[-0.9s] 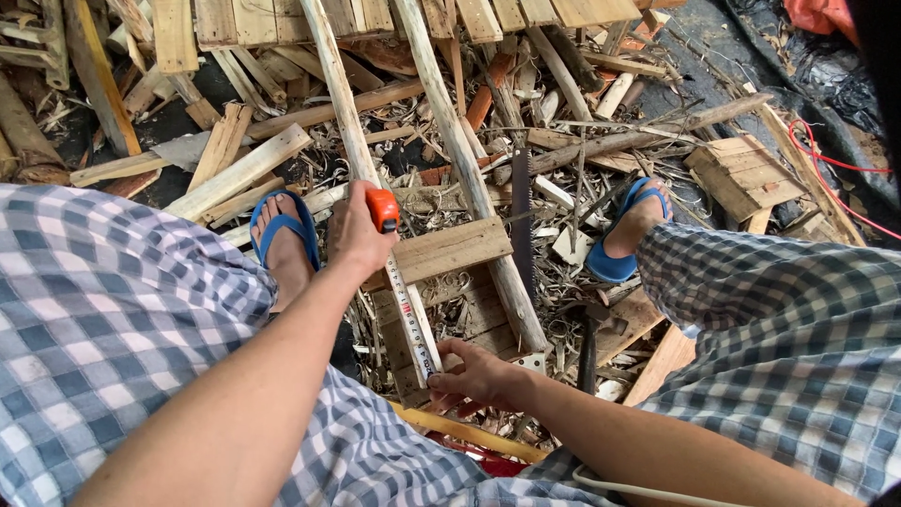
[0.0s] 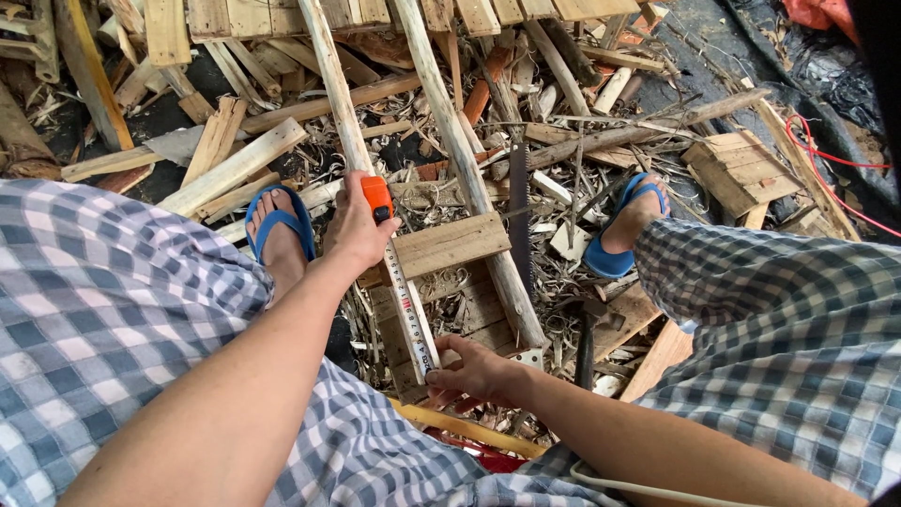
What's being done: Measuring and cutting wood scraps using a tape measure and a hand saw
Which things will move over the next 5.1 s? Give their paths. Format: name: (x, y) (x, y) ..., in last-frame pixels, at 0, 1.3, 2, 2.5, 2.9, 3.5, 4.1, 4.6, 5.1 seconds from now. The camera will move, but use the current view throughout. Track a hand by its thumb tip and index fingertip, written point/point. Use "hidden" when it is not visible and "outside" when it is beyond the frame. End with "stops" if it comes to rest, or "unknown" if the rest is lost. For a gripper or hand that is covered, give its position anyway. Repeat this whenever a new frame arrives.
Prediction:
left hand: (385, 224)/(369, 176) (392, 226)/(373, 182) (394, 223)/(375, 179) (398, 224)/(378, 181) (396, 225)/(376, 182) (400, 222)/(381, 180) (400, 221)/(383, 178) (399, 223)/(380, 181) (407, 218)/(389, 169)

